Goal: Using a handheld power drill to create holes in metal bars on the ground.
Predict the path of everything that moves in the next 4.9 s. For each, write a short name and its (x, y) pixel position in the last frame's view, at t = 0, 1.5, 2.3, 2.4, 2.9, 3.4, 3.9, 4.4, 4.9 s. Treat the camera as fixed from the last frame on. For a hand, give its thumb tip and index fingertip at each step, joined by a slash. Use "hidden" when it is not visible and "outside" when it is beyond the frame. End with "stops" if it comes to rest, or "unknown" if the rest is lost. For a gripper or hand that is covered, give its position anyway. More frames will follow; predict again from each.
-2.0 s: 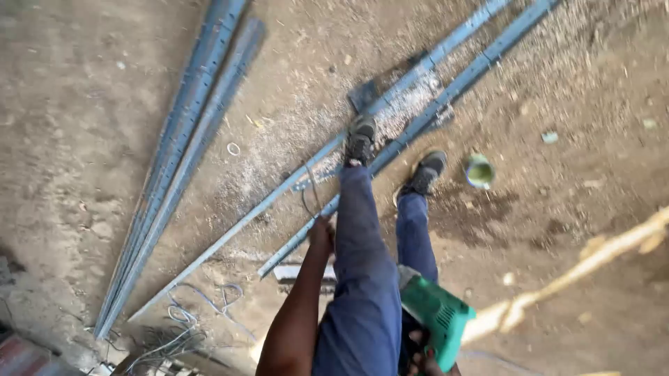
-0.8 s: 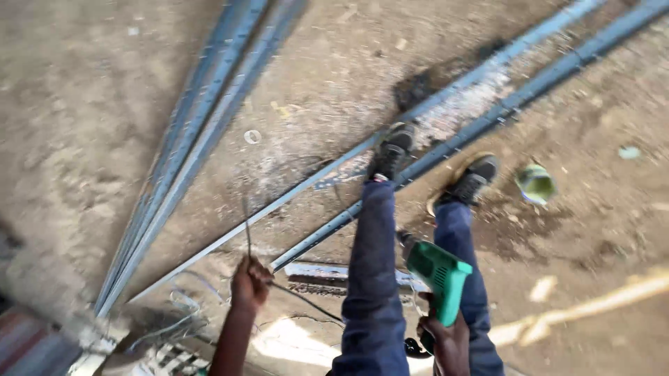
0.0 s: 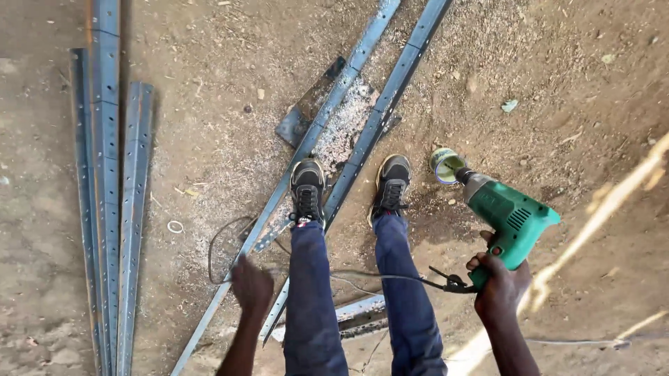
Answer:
green power drill: (509, 217) (494, 212) (475, 229) (436, 225) (330, 195) (332, 173) (330, 168) (324, 167) (323, 162)
black power cord: (267, 272) (349, 265) stops
left hand: (264, 272)/(244, 256) (306, 130)/(299, 135) (329, 228)/(332, 229) (338, 219)/(345, 219) (323, 160)/(337, 169) (324, 136)/(341, 150) (319, 132)/(343, 147) (295, 160)/(303, 160) (293, 159)/(299, 157)
right hand: (481, 255)/(493, 254) (476, 250)/(487, 243) (455, 291)/(464, 270) (425, 294)/(430, 276) (337, 249)/(357, 228) (351, 226)/(360, 188) (343, 222)/(356, 183) (342, 225)/(351, 192) (359, 207)/(349, 183)

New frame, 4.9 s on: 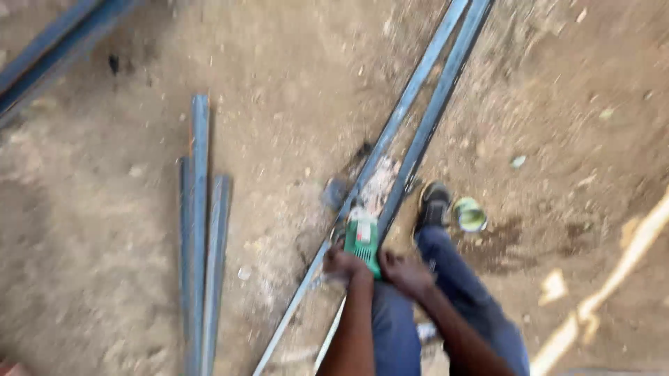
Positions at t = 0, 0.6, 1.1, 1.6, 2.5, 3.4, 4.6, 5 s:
green power drill: (362, 238) (363, 237) (362, 235) (359, 230) (371, 229) (369, 223) stops
left hand: (340, 239)/(344, 237) (340, 242)/(351, 246) (357, 229)/(358, 230) (346, 236)/(352, 235) (362, 234)/(369, 233) (358, 229)/(365, 229) stops
right hand: (391, 269)/(382, 251) (393, 269)/(379, 249) (387, 260)/(378, 243) (382, 266)/(374, 252) (400, 263)/(387, 248) (397, 259)/(385, 240) (396, 253)/(386, 236) (397, 252)/(386, 234)

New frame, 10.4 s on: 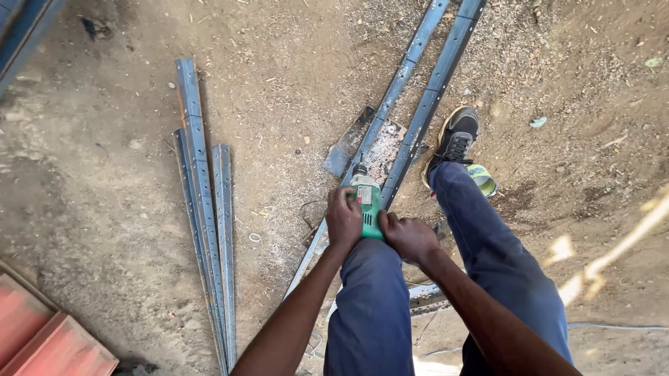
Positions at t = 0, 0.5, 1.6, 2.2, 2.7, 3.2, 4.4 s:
green power drill: (366, 204) (365, 207) (367, 207) (370, 215) (376, 198) (376, 197) (388, 197)
left hand: (351, 202)/(355, 194) (382, 192)/(351, 190) (387, 191)/(358, 195) (396, 206)/(362, 200) (395, 190)/(359, 177) (394, 188)/(360, 178) (385, 193)/(382, 191)
right hand: (396, 233)/(383, 213) (395, 231)/(383, 212) (398, 228)/(387, 211) (396, 247)/(388, 223) (384, 243)/(390, 201) (388, 239)/(391, 201) (407, 237)/(396, 206)

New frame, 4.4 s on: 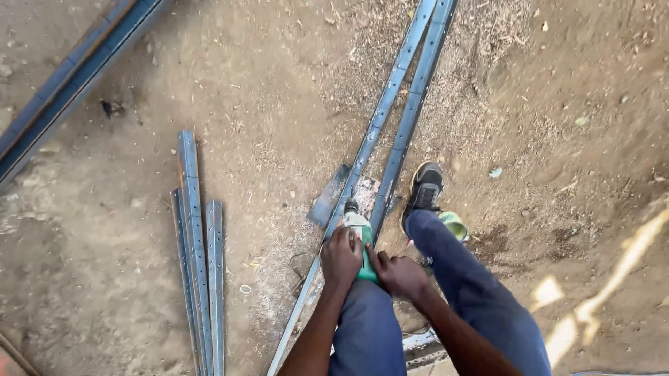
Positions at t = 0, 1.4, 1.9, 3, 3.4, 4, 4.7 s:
green power drill: (359, 242) (353, 233) (354, 230) stops
left hand: (355, 238)/(352, 236) (346, 228)/(351, 225) (363, 226)/(334, 221) (374, 210)/(345, 223) (374, 211)/(346, 223) (372, 208)/(345, 221) (368, 207)/(345, 222)
right hand: (379, 279)/(367, 249) (382, 267)/(362, 234) (380, 264)/(364, 233) (375, 260)/(363, 228) stops

